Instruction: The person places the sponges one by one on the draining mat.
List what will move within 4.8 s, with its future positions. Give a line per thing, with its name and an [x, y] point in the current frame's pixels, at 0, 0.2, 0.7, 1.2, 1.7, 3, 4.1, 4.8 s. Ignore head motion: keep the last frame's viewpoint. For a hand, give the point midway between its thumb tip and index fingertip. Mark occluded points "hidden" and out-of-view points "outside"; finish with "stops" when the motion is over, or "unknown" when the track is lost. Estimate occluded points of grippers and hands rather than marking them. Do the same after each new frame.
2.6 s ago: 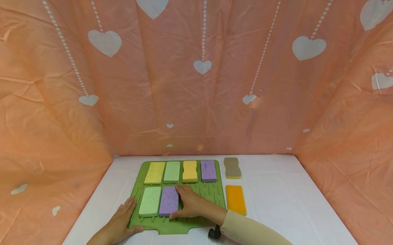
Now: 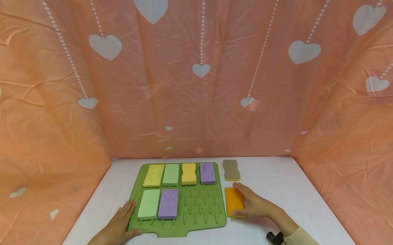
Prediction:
orange sponge: [235, 202] [235, 202] [235, 202] [235, 202] [235, 201] [228, 199] [208, 200] [197, 202]
right hand: [231, 198] [233, 200] [235, 202] [236, 203] [235, 202] [229, 198] [208, 199] [197, 201]

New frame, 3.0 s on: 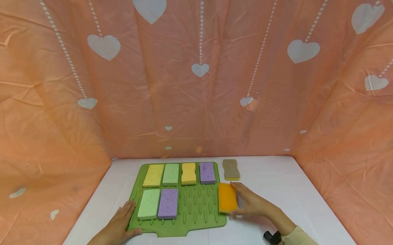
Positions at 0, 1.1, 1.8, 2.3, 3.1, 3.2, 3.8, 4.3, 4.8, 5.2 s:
orange sponge: [228, 198] [207, 199] [197, 202] [193, 202] [189, 203] stops
right hand: [229, 198] [208, 199] [196, 201] [193, 202] [189, 202] [189, 202] [188, 203] [192, 199] [202, 192] [212, 186]

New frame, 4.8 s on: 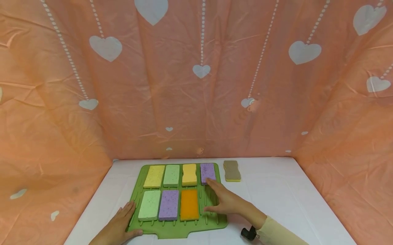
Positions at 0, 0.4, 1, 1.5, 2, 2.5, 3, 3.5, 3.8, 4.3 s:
right hand: [203, 194] [213, 188] [226, 177] [232, 172] [232, 171] [231, 171] [232, 172] [232, 173] [233, 174] [233, 177]

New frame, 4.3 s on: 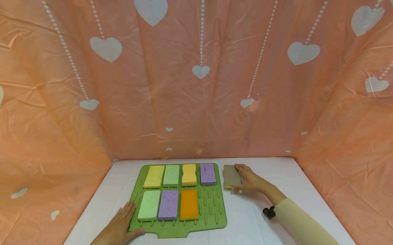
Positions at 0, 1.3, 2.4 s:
grey and yellow scouring sponge: [232, 176] [224, 190] [213, 201]
right hand: [232, 177] [224, 190] [212, 203]

